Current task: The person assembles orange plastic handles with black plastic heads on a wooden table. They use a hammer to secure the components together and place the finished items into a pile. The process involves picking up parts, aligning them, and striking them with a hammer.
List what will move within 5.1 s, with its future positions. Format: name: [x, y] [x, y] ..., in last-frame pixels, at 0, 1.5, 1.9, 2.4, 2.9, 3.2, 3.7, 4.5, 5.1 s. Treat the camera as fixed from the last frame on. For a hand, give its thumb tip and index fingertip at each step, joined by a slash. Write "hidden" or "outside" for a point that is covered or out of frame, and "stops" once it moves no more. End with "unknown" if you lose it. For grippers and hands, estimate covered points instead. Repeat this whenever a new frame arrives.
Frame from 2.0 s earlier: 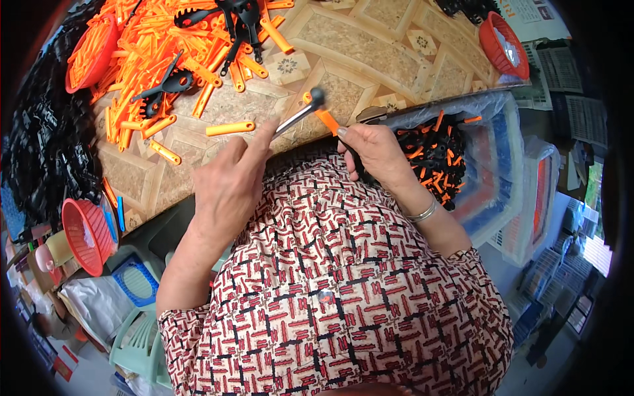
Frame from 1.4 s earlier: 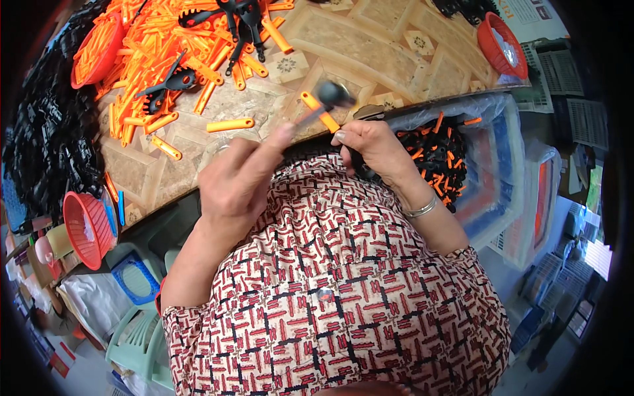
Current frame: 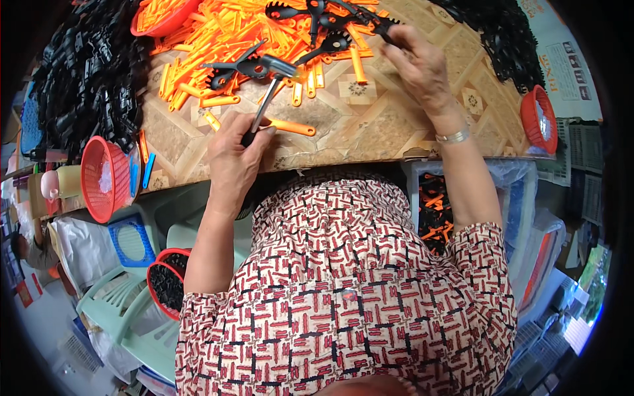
small hammer with black grip: [265, 103] [236, 65] [281, 51] [227, 48] [170, 101] [169, 114] stops
black pasta server head: [388, 32] [371, 109] [382, 105] [401, 95] [359, 66] [381, 70] [359, 90] [355, 109] [358, 120]
orange plastic handle piece: hidden hidden hidden hidden hidden hidden [281, 55] [313, 93] [320, 111]
left hand: [269, 128]/[263, 123] [240, 79]/[232, 63] [288, 52]/[296, 36] [223, 64]/[226, 45] [176, 102]/[168, 85] [261, 91]/[281, 58] [291, 75]/[286, 55] [304, 107]/[308, 96] [315, 128]/[314, 115]
right hand: [382, 52]/[383, 39] [374, 120]/[372, 106] [379, 116]/[380, 102] [390, 105]/[388, 94] [357, 77]/[357, 66] [379, 81]/[376, 69] [351, 102]/[346, 95] [341, 119]/[332, 110] [352, 130]/[347, 121]

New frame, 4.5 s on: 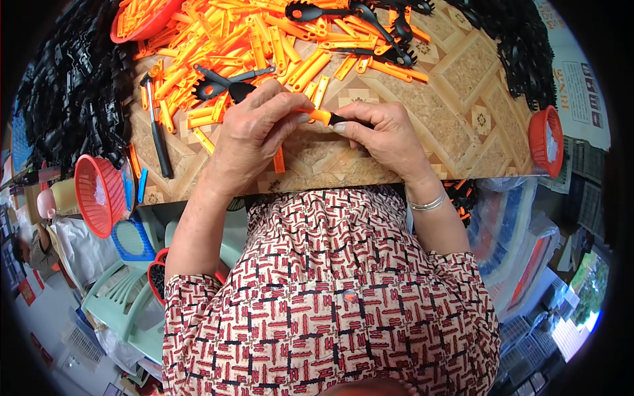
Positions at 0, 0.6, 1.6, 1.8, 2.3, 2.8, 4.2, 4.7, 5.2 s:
black pasta server head: [355, 124] [357, 137] [475, 137] stops
orange plastic handle piece: [309, 113] [317, 130] [428, 104] [446, 102] stops
orange plastic handle piece: [278, 158] hidden [280, 131] [276, 132] [277, 129] [280, 147] hidden hidden hidden
black pasta server head: [376, 52] [376, 52] [390, 60] [387, 60] [383, 100] [342, 155] [412, 127] [423, 136] [422, 139]
left hand: [300, 118]/[304, 106] [311, 138]/[311, 124] [276, 143]/[270, 129] [280, 135]/[278, 121] [283, 125]/[284, 112] [285, 144]/[287, 117] [311, 90]/[318, 75] [337, 77]/[348, 66] [322, 99]/[342, 84]
right hand: [339, 127]/[330, 116] [350, 139]/[345, 131] [394, 68]/[398, 59] [368, 64]/[373, 58] [393, 54]/[368, 49] [328, 134]/[321, 139] [417, 101]/[403, 100] [429, 108]/[417, 105] [418, 111]/[406, 106]

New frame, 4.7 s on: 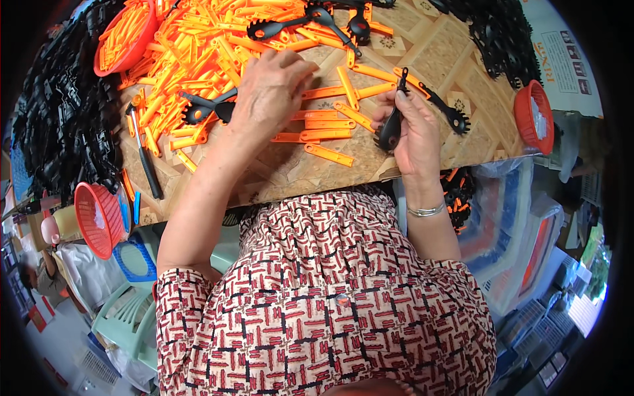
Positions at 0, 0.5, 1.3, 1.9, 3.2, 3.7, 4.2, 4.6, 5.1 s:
black pasta server head: [394, 119] [393, 123] [394, 118] [363, 142] [352, 153] [344, 170] [389, 137] [418, 116] [411, 107]
orange plastic handle piece: hidden hidden hidden hidden [319, 147] [313, 169] [319, 162] [388, 88] [377, 83]
left hand: [304, 78]/[314, 65] [292, 100]/[309, 83] [210, 113]/[206, 95] [268, 110]/[270, 94] [301, 160]/[319, 134] [304, 177]/[310, 159] [306, 175]/[310, 152] [291, 85]/[301, 68] [306, 98]/[319, 82]
right hand: [400, 92]/[388, 92] [389, 98]/[377, 94] [385, 102]/[378, 97] [354, 128]/[346, 123] [333, 153]/[330, 145] [318, 180]/[335, 173] [332, 168]/[342, 156] [404, 111]/[410, 99] [401, 110]/[406, 93]

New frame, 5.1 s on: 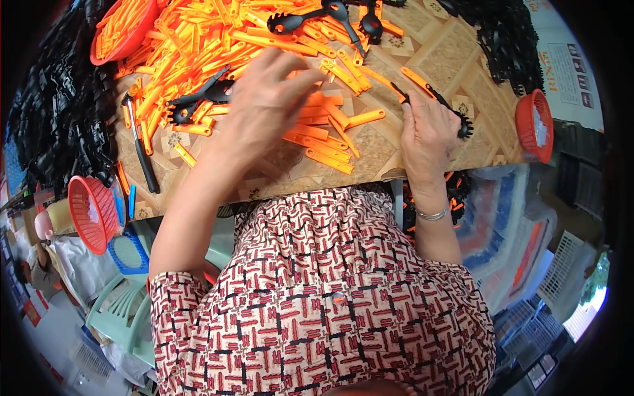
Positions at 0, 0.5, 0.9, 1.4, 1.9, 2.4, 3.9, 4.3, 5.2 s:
black pasta server head: [414, 107] [419, 118] [425, 124] [413, 166] [393, 179] [396, 181] [382, 199] [383, 201] [388, 207]
orange plastic handle piece: [381, 80] [384, 88] [401, 86] [399, 123] [384, 133] [383, 135] [367, 165] stops
orange plastic handle piece: hidden hidden hidden hidden [346, 89] [328, 91] [370, 162] [372, 163] [375, 165]
left hand: [309, 93]/[323, 77] [316, 97]/[318, 79] [319, 93]/[327, 77] [361, 114]/[367, 106] [346, 70]/[349, 57] [316, 73]/[320, 63] [367, 170]/[383, 161] [365, 178]/[379, 169] [366, 171]/[382, 166]
right hand: [404, 109]/[410, 92] [408, 115]/[416, 107] [411, 115]/[420, 112] [405, 153]/[400, 157] [386, 165]/[384, 171] [386, 166]/[384, 172] [373, 177]/[375, 199] [375, 180]/[375, 197] [382, 183]/[371, 192]

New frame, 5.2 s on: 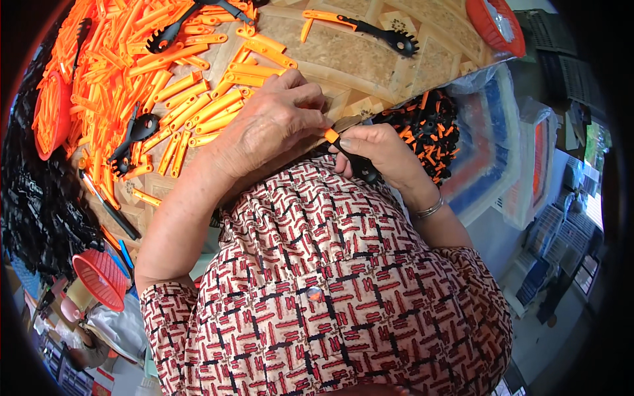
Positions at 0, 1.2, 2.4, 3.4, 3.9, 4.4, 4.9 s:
black pasta server head: [358, 163] [354, 163] [357, 164] [353, 163] [379, 113] [371, 121] [355, 81]
orange plastic handle piece: [321, 126] [295, 130] hidden hidden hidden hidden hidden
orange plastic handle cover: hidden hidden [318, 132] [319, 123] [341, 66] [336, 80] [299, 67]
left hand: [314, 135]/[329, 123] [285, 133]/[291, 121] [314, 136]/[321, 122] [309, 125]/[321, 114] [256, 53]/[268, 36] [241, 56]/[245, 39] [190, 87]/[182, 81]
right hand: [341, 140]/[333, 154] [334, 145]/[334, 160] [334, 144]/[335, 161] [332, 132]/[334, 152] [360, 85]/[359, 104] [354, 98]/[354, 114] [325, 79]/[340, 77]

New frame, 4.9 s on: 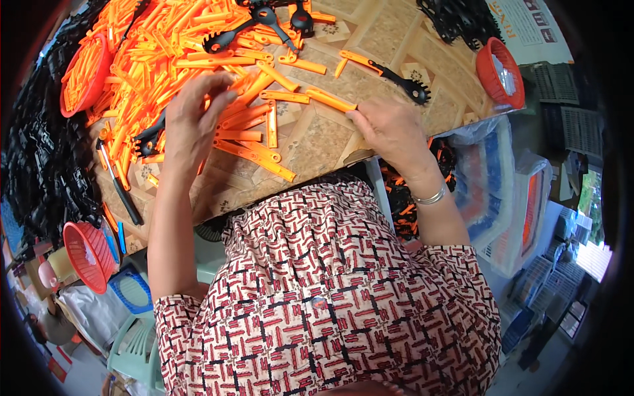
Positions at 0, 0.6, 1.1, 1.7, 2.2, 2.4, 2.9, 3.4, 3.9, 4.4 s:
black pasta server head: [376, 121] [375, 134] [373, 100] [379, 101] stops
orange plastic handle cover: [332, 100] [335, 103] [334, 89] stops
black pasta server head: [225, 39] [225, 39] [198, 47] [337, 127] [287, 166] [290, 154] [293, 172] [289, 189] [297, 197] [336, 153]
orange plastic handle piece: hidden [217, 157] [217, 157] [227, 153] [237, 157] [251, 164] [258, 179] [262, 187] [272, 190] [303, 140]
left hand: [233, 93]/[226, 86] [210, 138]/[211, 124] [205, 50]/[196, 43] [222, 165]/[218, 146] [218, 153]/[210, 129] [239, 169]/[234, 160] [237, 187]/[241, 173] [243, 196]/[246, 180] [244, 205]/[251, 187] [225, 167]/[219, 142]
right hand: [351, 115]/[363, 116] [355, 114]/[371, 128] [359, 99]/[370, 95] [329, 102]/[319, 121] [268, 170]/[262, 172] [271, 158]/[267, 161] [278, 187]/[275, 195] [276, 204]/[285, 214] [282, 218]/[286, 219] [313, 160]/[310, 139]

